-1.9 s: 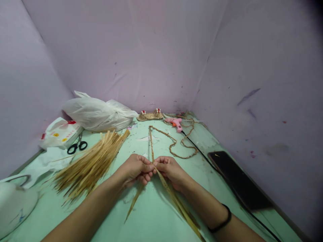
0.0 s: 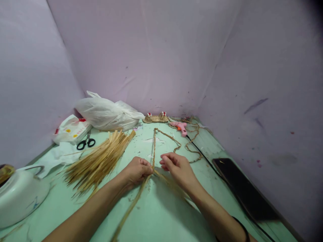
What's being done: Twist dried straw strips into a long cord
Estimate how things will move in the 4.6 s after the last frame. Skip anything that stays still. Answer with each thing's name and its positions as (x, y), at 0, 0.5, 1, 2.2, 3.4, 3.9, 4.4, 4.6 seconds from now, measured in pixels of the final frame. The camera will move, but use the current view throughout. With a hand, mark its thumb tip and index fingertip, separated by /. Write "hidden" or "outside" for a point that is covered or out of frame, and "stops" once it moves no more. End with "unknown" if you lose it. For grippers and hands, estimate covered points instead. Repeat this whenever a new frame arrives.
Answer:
left hand: (154, 172)/(151, 173) (149, 173)/(150, 177) (159, 193)/(162, 190) (152, 179)/(150, 180) (150, 178)/(149, 184) unknown
right hand: (161, 160)/(159, 163) (156, 172)/(155, 174) (152, 172)/(156, 171) (156, 187)/(153, 193) (151, 173)/(156, 179) (152, 175)/(155, 177) (153, 180)/(157, 175) (154, 180)/(157, 174)

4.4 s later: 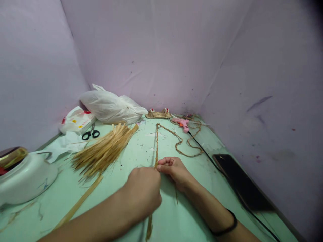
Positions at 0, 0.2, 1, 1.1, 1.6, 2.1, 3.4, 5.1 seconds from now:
right hand: (156, 169)/(160, 165) (156, 169)/(159, 164) (158, 170)/(160, 166) (158, 170)/(160, 166) (160, 169)/(161, 166) (160, 168)/(162, 166) (169, 171)/(171, 173) (130, 117)/(131, 116)

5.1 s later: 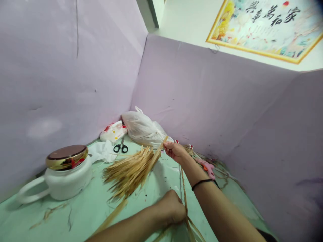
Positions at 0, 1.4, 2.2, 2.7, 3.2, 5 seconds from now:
long twisted straw cord: (184, 190) (184, 192) (190, 185) stops
narrow straw strip: (156, 158) (167, 174) (196, 220) (199, 223) outside hidden
left hand: (185, 218)/(187, 218) (188, 219)/(188, 215) (192, 214)/(187, 219) (192, 216)/(187, 224) (192, 216)/(186, 221) outside
right hand: (164, 144)/(165, 144) (165, 146)/(165, 146) (198, 220)/(190, 216) (194, 220)/(191, 220) (191, 214)/(195, 217) (191, 215)/(191, 215)

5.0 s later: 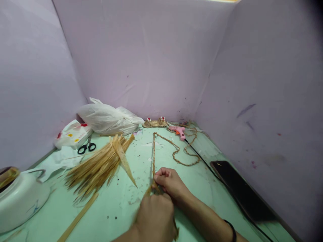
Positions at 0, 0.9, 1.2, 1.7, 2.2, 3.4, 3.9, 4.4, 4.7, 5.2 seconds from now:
narrow straw strip: hidden (179, 200) (185, 214) (167, 218) (146, 222) outside (167, 240) (180, 229) (184, 235) (184, 233)
wide pale tapered straw strip: (124, 161) (124, 161) (124, 161) (124, 161) (124, 161) (124, 161) (124, 161) (113, 155) hidden hidden
left hand: (163, 210)/(165, 203) (158, 182)/(155, 184) (157, 184)/(155, 188) (156, 185)/(154, 186) (159, 185)/(154, 186) (153, 187)/(152, 186) (87, 204)/(83, 210) (115, 162)/(108, 169) (146, 173)/(145, 175) (156, 187)/(152, 192)
right hand: (156, 180)/(157, 179) (159, 182)/(160, 178) (163, 184)/(164, 187) (156, 194)/(156, 200) (160, 184)/(161, 188) (158, 183)/(160, 183) (157, 183)/(160, 185) (157, 182)/(160, 184) (157, 182)/(159, 182) (159, 187)/(162, 190)

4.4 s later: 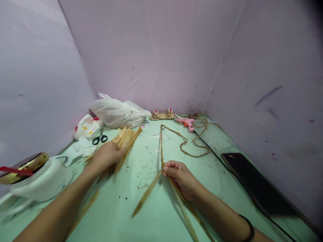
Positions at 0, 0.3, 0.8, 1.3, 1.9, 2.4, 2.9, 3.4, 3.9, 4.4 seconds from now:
narrow straw strip: (184, 212) (187, 217) (188, 216) hidden hidden hidden hidden hidden hidden hidden
left hand: (124, 152)/(117, 157) (152, 161)/(151, 164) (162, 175)/(158, 179) (161, 176)/(161, 182) (158, 177)/(159, 179) (157, 179)/(156, 185) (162, 172)/(162, 176) (160, 178)/(159, 181) (160, 181)/(162, 184) (161, 180)/(158, 184)
right hand: (162, 170)/(165, 172) (162, 170)/(165, 170) (165, 175)/(168, 178) (163, 191)/(156, 196) (161, 172)/(164, 176) (161, 177)/(162, 179) (161, 177)/(164, 174) (163, 177)/(165, 179) (163, 193)/(160, 198) (161, 175)/(163, 179)

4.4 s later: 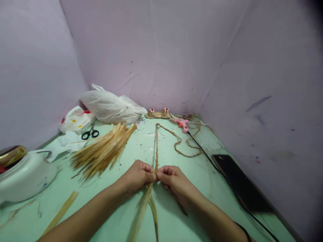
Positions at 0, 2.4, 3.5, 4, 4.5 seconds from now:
long flat straw strip: (61, 214) (32, 196) (122, 213) (133, 213) (143, 213)
right hand: (157, 173)/(159, 177) (96, 150)/(91, 152) (159, 179)/(158, 180) (156, 176)/(157, 178) (162, 179)/(162, 184)

